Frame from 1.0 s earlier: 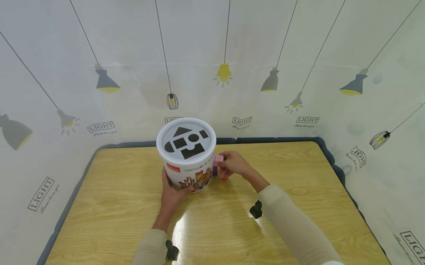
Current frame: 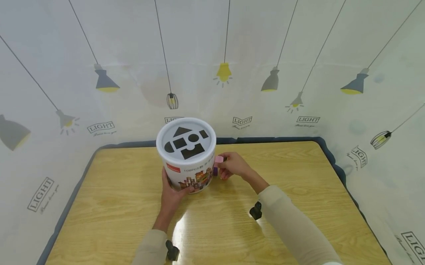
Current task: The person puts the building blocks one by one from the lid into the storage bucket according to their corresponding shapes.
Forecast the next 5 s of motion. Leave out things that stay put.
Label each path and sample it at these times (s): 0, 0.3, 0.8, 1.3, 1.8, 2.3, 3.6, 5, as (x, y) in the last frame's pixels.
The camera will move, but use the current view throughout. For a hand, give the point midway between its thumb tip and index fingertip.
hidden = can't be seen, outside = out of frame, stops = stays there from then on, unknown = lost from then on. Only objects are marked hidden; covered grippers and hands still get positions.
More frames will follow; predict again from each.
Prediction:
pink cube block: (219, 160) (219, 158) (219, 160) (219, 161) (218, 164) (219, 165) (219, 157) (223, 126)
right hand: (216, 160) (216, 160) (216, 161) (216, 162) (216, 164) (217, 166) (217, 158) (219, 127)

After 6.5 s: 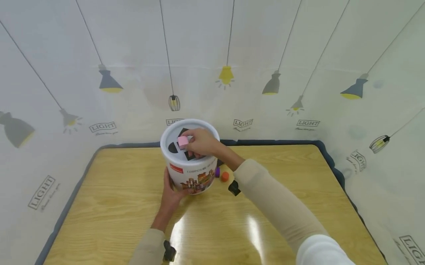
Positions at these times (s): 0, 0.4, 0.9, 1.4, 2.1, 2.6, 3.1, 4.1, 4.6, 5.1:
orange cylinder block: (225, 176) (225, 176) (225, 176) (225, 176) (225, 176) (225, 176) (225, 175) (226, 149) (226, 143) (222, 135)
right hand: (183, 143) (184, 144) (203, 131) (225, 135) (224, 155) (222, 167) (221, 174) (221, 150) (220, 145) (216, 135)

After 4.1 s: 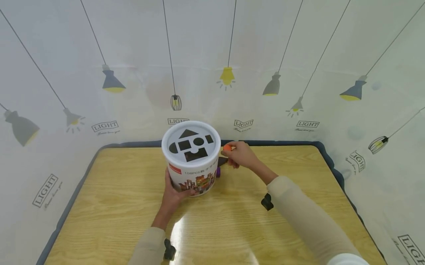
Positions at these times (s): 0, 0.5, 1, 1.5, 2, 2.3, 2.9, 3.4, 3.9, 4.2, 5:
orange cylinder block: (227, 149) (227, 142) (223, 135) (205, 135) (198, 135) (201, 153) hidden hidden hidden hidden hidden
small orange rectangular block: (231, 160) (231, 160) (231, 160) (231, 160) (231, 160) (231, 160) (231, 160) (231, 160) (231, 160) (231, 158) (233, 151)
right hand: (222, 150) (221, 145) (217, 135) (201, 139) (196, 140) (195, 139) (216, 128) (230, 137) (229, 151) (229, 156) (231, 150)

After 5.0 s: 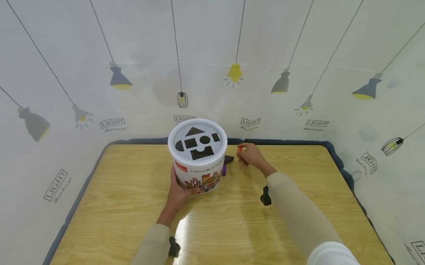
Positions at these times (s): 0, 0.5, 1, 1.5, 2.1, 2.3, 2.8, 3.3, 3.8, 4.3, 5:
small orange rectangular block: (240, 150) (240, 136) (230, 127) (217, 131) hidden hidden hidden hidden hidden hidden hidden
purple block: (224, 170) (224, 170) (224, 170) (224, 170) (224, 170) (224, 170) (224, 170) (224, 170) (224, 170) (225, 171) (229, 148)
right hand: (237, 149) (236, 135) (226, 127) (215, 131) (214, 132) (219, 130) (232, 140) (229, 157) (226, 165) (225, 169) (226, 148)

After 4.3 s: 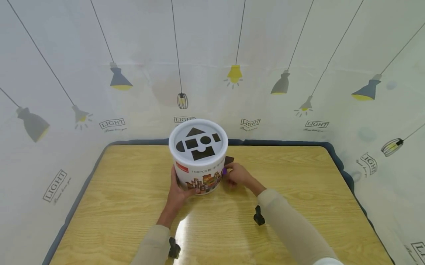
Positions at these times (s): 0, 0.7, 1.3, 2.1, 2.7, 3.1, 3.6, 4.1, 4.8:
purple block: (225, 172) (229, 148) (229, 128) (217, 135) hidden hidden hidden hidden hidden
right hand: (225, 170) (226, 149) (226, 129) (215, 138) (220, 130) (231, 131) (234, 145) (233, 155) (231, 161)

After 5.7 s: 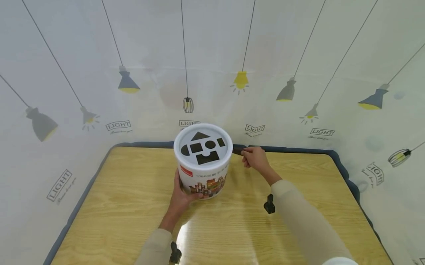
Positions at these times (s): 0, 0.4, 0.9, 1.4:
dark triangular block: (238, 151) (238, 131) (219, 122) (203, 128)
right hand: (240, 152) (241, 133) (224, 125) (208, 129)

